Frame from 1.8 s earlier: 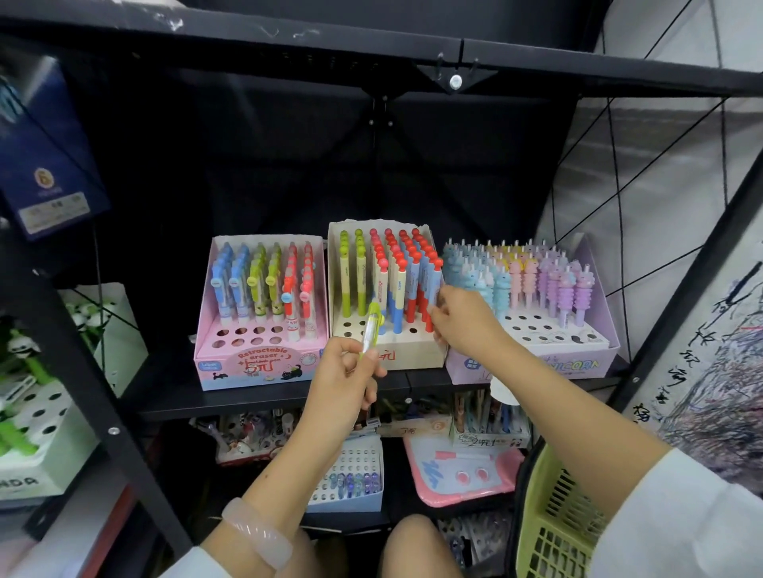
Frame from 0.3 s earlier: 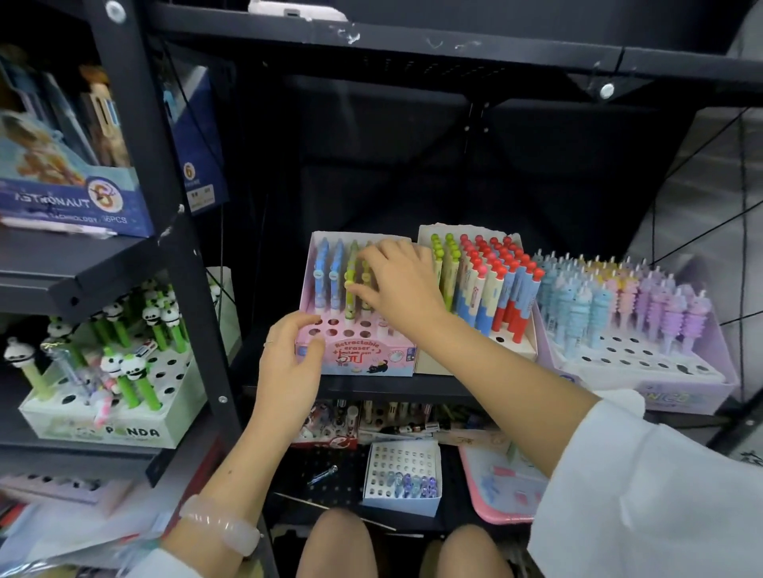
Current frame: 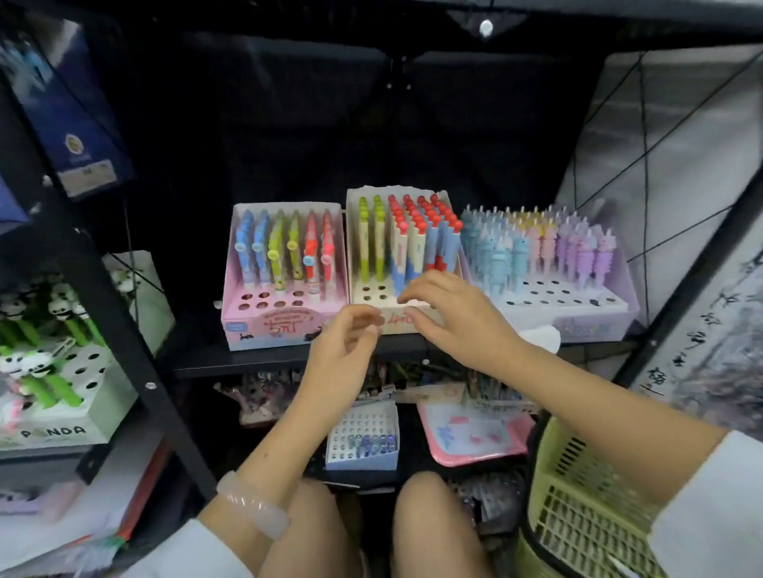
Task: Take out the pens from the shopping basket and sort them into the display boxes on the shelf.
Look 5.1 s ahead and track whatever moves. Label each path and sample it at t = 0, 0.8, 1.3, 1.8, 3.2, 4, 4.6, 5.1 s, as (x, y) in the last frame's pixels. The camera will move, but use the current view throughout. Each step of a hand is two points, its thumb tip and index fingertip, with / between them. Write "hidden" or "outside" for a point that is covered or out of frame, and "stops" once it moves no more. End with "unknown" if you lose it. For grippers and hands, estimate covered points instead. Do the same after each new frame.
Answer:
blue retractable eraser pen: hidden hidden hidden hidden (497, 348) (241, 236) (255, 252) (255, 252)
blue and cream pen with red ball top: hidden hidden hidden hidden (494, 451) (234, 373) (238, 366) (312, 364)
blue retractable eraser pen: hidden hidden hidden hidden (483, 382) (194, 324) (211, 346) (276, 313)
red and white retractable eraser pen: hidden hidden hidden hidden (496, 414) (191, 329) (186, 329) (269, 320)
green pen with ball top: hidden hidden hidden (684, 570) (466, 381) (192, 351) (192, 355) (272, 345)
left hand: (375, 323)/(388, 312) (624, 523)/(624, 518) (618, 533)/(621, 525) (618, 525)/(620, 523) (493, 364)/(503, 373) (208, 316)/(220, 322) (205, 317)/(217, 315) (290, 307)/(309, 318)
right hand: (407, 308)/(399, 301) outside outside outside (498, 337)/(497, 339) (244, 206)/(255, 205) (227, 266)/(226, 250) (327, 354)/(305, 352)

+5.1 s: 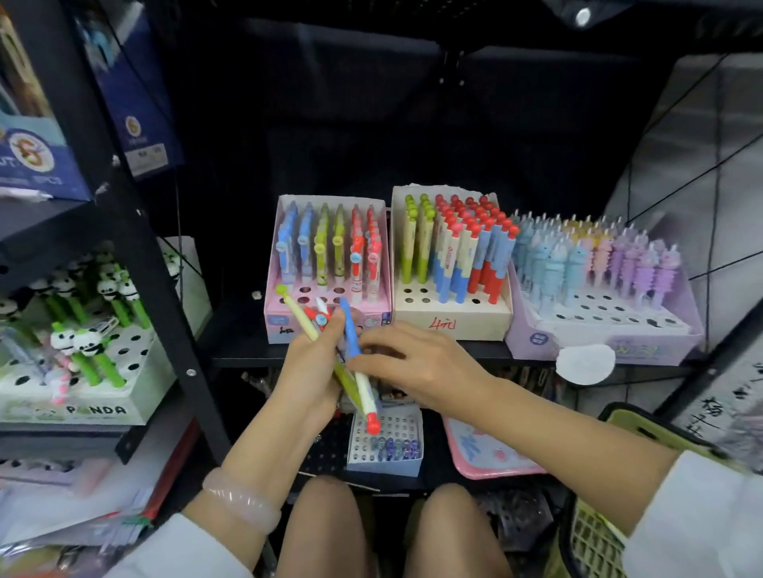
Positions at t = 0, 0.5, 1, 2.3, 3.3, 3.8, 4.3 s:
blue and cream pen with red ball top: (359, 367) (501, 250) (477, 265) hidden hidden hidden hidden
blue retractable eraser pen: (324, 312) (389, 374) (396, 370) (315, 243) (302, 257) stops
red and white retractable eraser pen: (318, 318) (369, 330) (374, 329) (306, 374) (321, 363) (367, 239) (338, 270)
green pen with ball top: (320, 344) (368, 356) (371, 352) (295, 371) (301, 356) (300, 367) (298, 358)
left hand: (340, 307)/(358, 320) (386, 317)/(393, 331) (390, 318)/(404, 330) (301, 316)/(312, 330) (310, 303)/(335, 308) (310, 321)/(317, 332) (297, 326)/(321, 325)
right hand: (376, 359)/(354, 355) (496, 248)/(500, 251) (469, 289)/(487, 311) (311, 220)/(325, 229) (311, 303)/(308, 315) (371, 196)/(377, 192) (331, 244)/(345, 232)

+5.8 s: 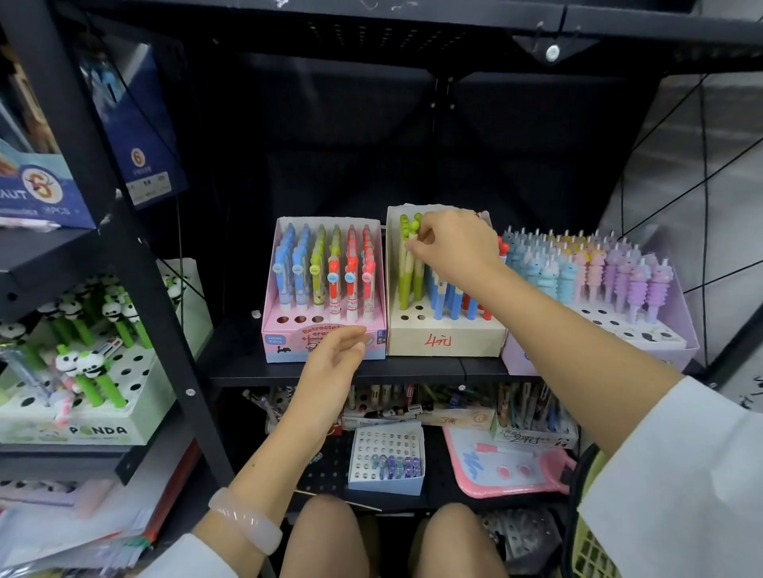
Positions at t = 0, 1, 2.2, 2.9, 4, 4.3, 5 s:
blue and cream pen with red ball top: hidden (467, 227) (426, 255) (424, 278) stops
red and blue pen with red ball top: hidden hidden hidden outside outside outside (753, 465)
left hand: (361, 341)/(371, 325) (423, 298)/(421, 277) (428, 273)/(420, 278) (596, 422)/(590, 408) outside/(657, 571) (663, 566)/(660, 564) (626, 465)/(638, 480)
right hand: (407, 231)/(419, 238) (486, 165)/(492, 173) (562, 280)/(551, 281) (685, 430)/(671, 436) outside outside (680, 476)/(675, 458)

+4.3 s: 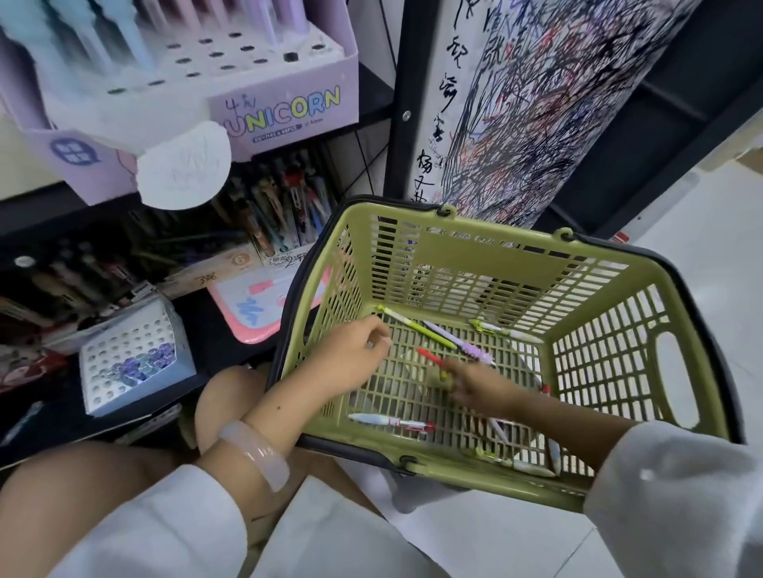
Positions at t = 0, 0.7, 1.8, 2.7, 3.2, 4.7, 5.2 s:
red and blue pen with red ball top: (459, 375) (384, 209) outside outside stops
purple unicorn pen: hidden (292, 242) outside outside outside outside outside
green pen with ball top: hidden (303, 184) outside outside hidden outside outside
left hand: (390, 333)/(393, 328) (311, 262)/(320, 276) outside outside outside outside (85, 114)/(86, 40)
right hand: (447, 386)/(429, 362) (369, 247)/(358, 228) outside outside unknown

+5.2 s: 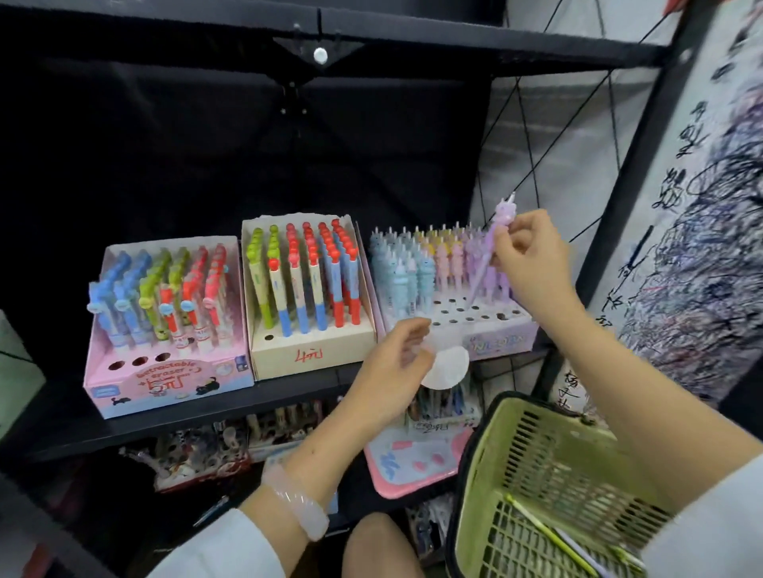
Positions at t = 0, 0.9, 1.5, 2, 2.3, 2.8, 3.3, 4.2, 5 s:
purple unicorn pen: (491, 248) (498, 284) stops
purple unicorn pen: (584, 554) (584, 554) (584, 554) (579, 532) (550, 550) outside outside (635, 567) (619, 437)
green pen with ball top: (550, 534) (550, 534) (550, 534) (550, 534) (549, 569) outside outside (618, 567) (586, 407)
red and white retractable eraser pen: hidden hidden outside outside outside outside hidden hidden (627, 511)
left hand: (427, 346)/(434, 317) (512, 362)/(524, 337) (576, 507)/(571, 483) (559, 507)/(558, 487) (549, 500)/(547, 482) (556, 500)/(554, 484) (573, 509)/(574, 495) (575, 504)/(581, 492) (617, 440)/(605, 428)
right hand: (497, 225)/(506, 233) (526, 295)/(524, 288) outside/(637, 556) (584, 557)/(583, 537) (556, 567)/(549, 544) outside outside outside/(649, 564) (581, 463)/(569, 442)

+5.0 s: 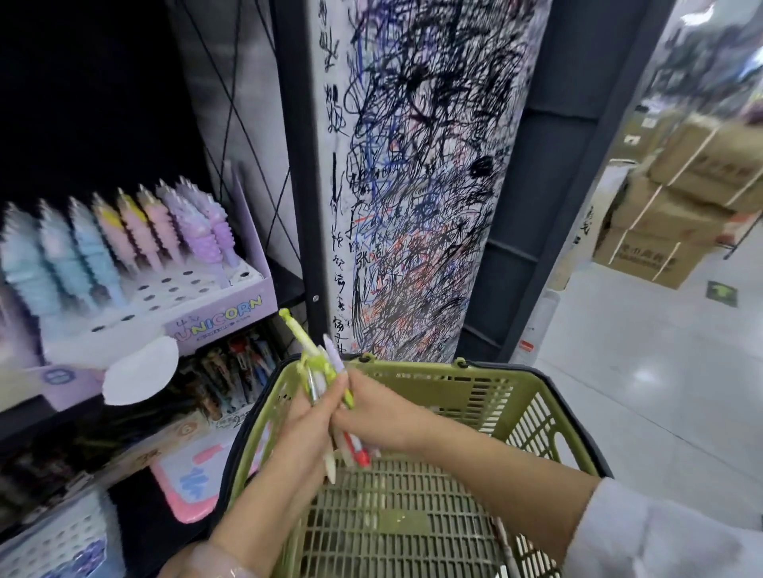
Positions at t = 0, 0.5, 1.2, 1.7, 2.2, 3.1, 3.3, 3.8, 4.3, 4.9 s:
purple unicorn pen: (342, 375) (146, 450) outside (175, 230) (230, 240) (194, 245) stops
green pen with ball top: (316, 355) (19, 405) outside outside outside outside outside outside hidden hidden
red and white retractable eraser pen: (354, 443) (108, 473) outside outside outside outside outside outside outside hidden
pair of cream pens with green tops: (321, 411) (62, 434) outside outside outside outside outside outside outside outside
left hand: (346, 377)/(348, 365) (91, 375)/(119, 362) outside outside/(6, 387) outside/(44, 375) outside outside outside outside outside
right hand: (326, 411)/(314, 395) (107, 372)/(95, 379) outside (186, 251)/(197, 232) (237, 257)/(250, 254) outside outside outside outside outside

